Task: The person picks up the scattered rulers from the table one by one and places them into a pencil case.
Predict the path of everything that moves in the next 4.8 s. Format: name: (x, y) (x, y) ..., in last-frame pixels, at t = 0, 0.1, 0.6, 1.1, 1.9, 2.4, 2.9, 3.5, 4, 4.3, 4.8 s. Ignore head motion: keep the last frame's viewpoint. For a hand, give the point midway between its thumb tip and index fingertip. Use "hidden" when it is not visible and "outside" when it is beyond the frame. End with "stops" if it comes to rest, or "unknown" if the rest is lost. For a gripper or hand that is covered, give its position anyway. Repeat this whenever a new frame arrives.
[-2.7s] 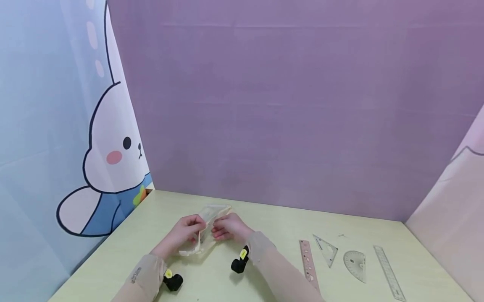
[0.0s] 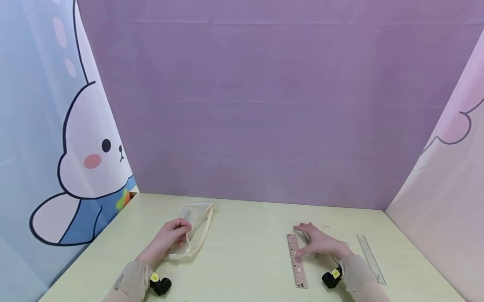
pink straight ruler: (296, 261) (296, 261) (297, 260) (297, 258) (299, 252) (298, 247) (297, 246) (298, 241) (299, 236) stops
right hand: (294, 241) (294, 243) (295, 246) (294, 247) (296, 234) (295, 229) (294, 227) (296, 225) stops

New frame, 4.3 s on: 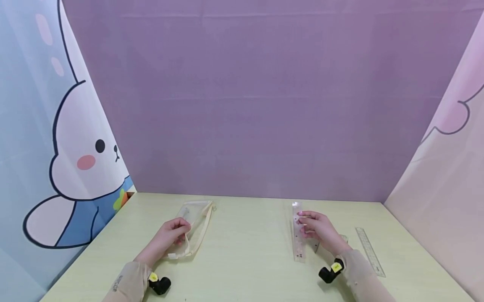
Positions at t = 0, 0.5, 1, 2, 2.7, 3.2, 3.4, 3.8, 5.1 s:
pink straight ruler: (298, 232) (299, 232) (298, 231) (295, 232) (288, 228) (282, 228) (277, 229) (271, 227) (248, 222)
right hand: (297, 218) (297, 218) (297, 218) (296, 219) (288, 217) (283, 217) (277, 216) (271, 215) (248, 211)

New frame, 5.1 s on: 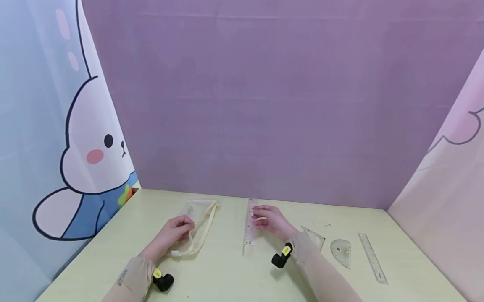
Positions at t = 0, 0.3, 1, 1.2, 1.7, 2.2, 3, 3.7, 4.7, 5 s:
pink straight ruler: (251, 222) (245, 222) (230, 222) (225, 223) (216, 223) (210, 224) (202, 226) (197, 226) hidden hidden
right hand: (251, 212) (244, 212) (230, 212) (225, 214) (218, 216) (212, 217) (202, 218) (198, 221) (206, 220) (227, 220)

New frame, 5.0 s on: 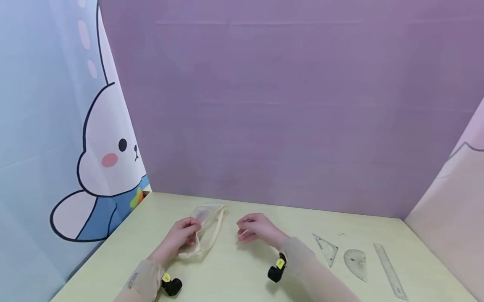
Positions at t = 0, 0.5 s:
right hand: (237, 225) (278, 222)

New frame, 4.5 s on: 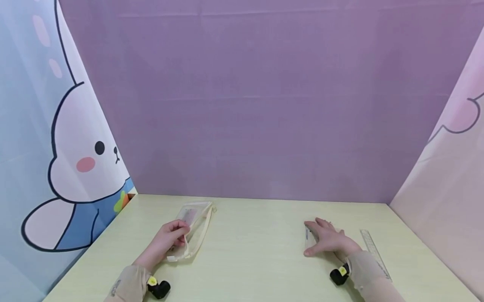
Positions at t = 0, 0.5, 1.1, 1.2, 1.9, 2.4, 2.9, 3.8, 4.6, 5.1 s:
clear triangular set square: (309, 237) (310, 237) (309, 237) (309, 236) (307, 232) (301, 232) (303, 237) (303, 232) stops
right hand: (305, 238) (304, 239) (303, 236) (303, 236) (301, 232) (301, 234) (301, 234) (301, 227) (303, 222) (299, 224)

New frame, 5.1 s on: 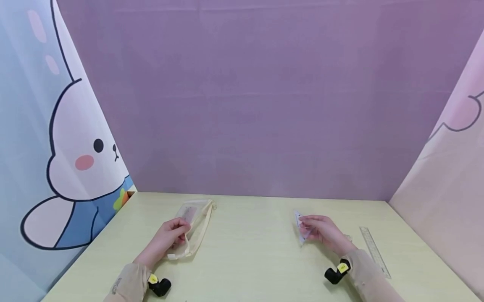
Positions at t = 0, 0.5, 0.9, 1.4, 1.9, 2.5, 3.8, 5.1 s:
clear triangular set square: (302, 227) (298, 228) (293, 226) (286, 223) (278, 218) (268, 218) (240, 218) (211, 219)
right hand: (299, 222) (296, 221) (291, 220) (285, 217) (276, 213) (266, 213) (239, 212) (210, 216)

